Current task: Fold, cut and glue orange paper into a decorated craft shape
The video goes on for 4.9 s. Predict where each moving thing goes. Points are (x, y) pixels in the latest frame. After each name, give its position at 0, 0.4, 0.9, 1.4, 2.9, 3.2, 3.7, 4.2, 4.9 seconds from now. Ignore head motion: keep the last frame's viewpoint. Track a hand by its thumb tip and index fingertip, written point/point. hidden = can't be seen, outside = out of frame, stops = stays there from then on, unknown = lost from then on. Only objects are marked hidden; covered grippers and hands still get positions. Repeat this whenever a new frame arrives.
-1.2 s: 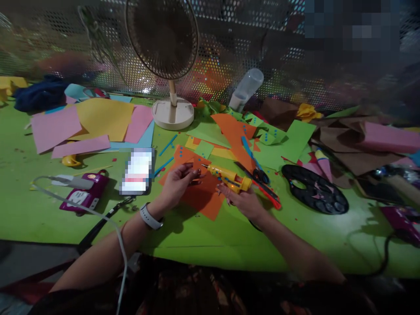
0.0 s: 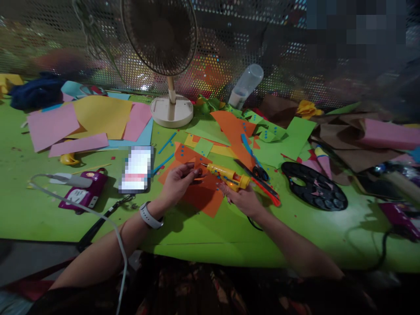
yellow hot glue gun: (230, 177) (229, 177) (228, 177) (228, 180) (308, 196) stops
metal tweezers: hidden hidden hidden hidden (229, 174) (242, 179) (240, 186) (231, 188) (231, 190)
left hand: (201, 170)/(199, 166) (200, 171)/(200, 166) (200, 170)/(199, 167) (200, 175)/(200, 168) (194, 164)/(189, 162) (197, 167)/(192, 165) (199, 168)/(194, 166) stops
right hand: (217, 185)/(216, 183) (217, 187)/(219, 188) (216, 186)/(215, 183) (220, 186)/(216, 182) (233, 176)/(235, 177) (243, 176)/(237, 174) (230, 185)/(231, 188) (225, 186)/(223, 185) (224, 189)/(220, 187)

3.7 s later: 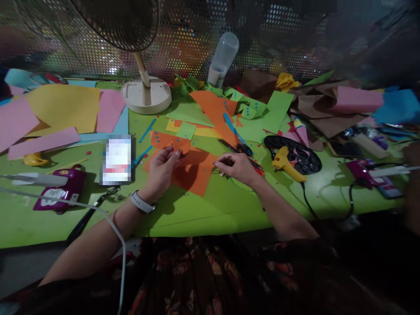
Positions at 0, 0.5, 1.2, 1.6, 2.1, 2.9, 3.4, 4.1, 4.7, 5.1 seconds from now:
metal tweezers: (222, 163) (215, 166) (215, 168) (216, 168) (215, 169) (216, 170) (215, 169) (215, 168) (213, 161) (217, 155)
orange paper strip with blue dots: (170, 142) (171, 143) (171, 143) (172, 143) (172, 143) (172, 143) (171, 143) (172, 142) (171, 143) (179, 148)
right hand: (214, 164)/(215, 167) (209, 166)/(208, 166) (209, 168)/(205, 168) (208, 169)/(205, 167) (208, 170)/(204, 169) (209, 171)/(204, 169) (208, 171)/(205, 170) (209, 171)/(204, 169) (209, 157)/(209, 160) (207, 154)/(213, 157)

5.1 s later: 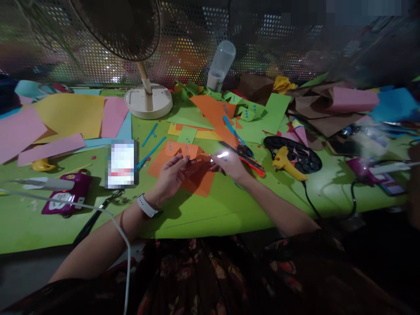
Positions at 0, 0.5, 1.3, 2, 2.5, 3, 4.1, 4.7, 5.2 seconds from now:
metal tweezers: (219, 157) (218, 157) (217, 157) (216, 146) (213, 158) (217, 159) (217, 159) (215, 162) (214, 163)
right hand: (208, 156)/(214, 158) (208, 157)/(213, 158) (208, 157)/(212, 159) (208, 140)/(210, 140) (209, 154)/(212, 155) (211, 158)/(209, 158) (212, 159)/(208, 155) (208, 165)/(204, 162) (207, 167)/(203, 163)

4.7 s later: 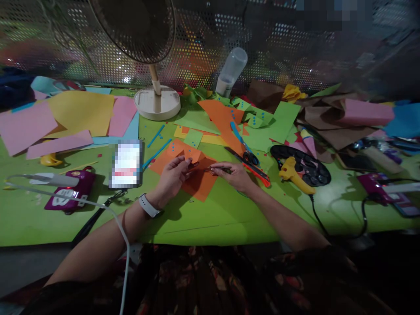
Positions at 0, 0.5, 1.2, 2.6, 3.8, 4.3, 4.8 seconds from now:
left hand: (192, 160)/(187, 159) (192, 161)/(186, 160) (192, 160)/(187, 159) (199, 167)/(190, 161) stops
right hand: (213, 171)/(209, 168) (212, 173)/(207, 169) (215, 164)/(215, 163) (213, 162)/(212, 160) stops

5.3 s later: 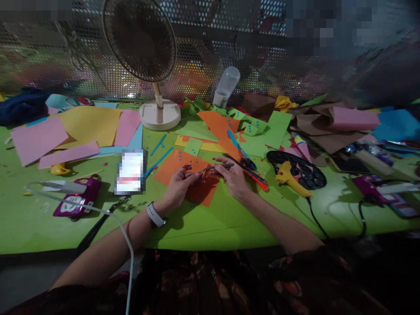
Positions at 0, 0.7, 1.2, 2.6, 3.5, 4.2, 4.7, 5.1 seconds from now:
orange paper strip with blue dots: (190, 162) (191, 163) (191, 164) (193, 164) (189, 166) (193, 165) (170, 152) (171, 153)
left hand: (201, 174)/(192, 168) (201, 173)/(196, 170) (201, 174)/(197, 171) (200, 173)/(200, 175) (201, 175)/(201, 173) (201, 175)/(199, 174) (180, 157)/(178, 157) (182, 158)/(179, 158)
right hand: (214, 165)/(215, 160) (213, 162)/(212, 158) (212, 164)/(213, 160) (212, 165)/(213, 164) (206, 173)/(204, 164) (211, 170)/(208, 161) (214, 175)/(213, 175) (268, 167)/(265, 167)

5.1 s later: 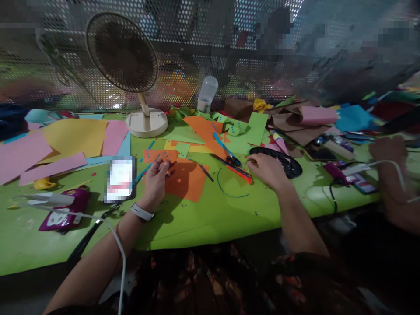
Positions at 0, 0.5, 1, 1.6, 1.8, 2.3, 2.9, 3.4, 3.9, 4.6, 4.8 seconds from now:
yellow hot glue gun: (268, 168) (269, 168) (282, 151) (200, 165) (202, 164) (200, 165) stops
orange paper strip with blue dots: (159, 157) (162, 157) (162, 158) (165, 159) stops
right hand: (250, 162)/(248, 163) (270, 177)/(276, 165) (267, 158)/(263, 156) (193, 176)/(196, 177) (193, 173)/(198, 176) (192, 175)/(197, 178) (191, 175)/(197, 178) (191, 175)/(196, 177) stops

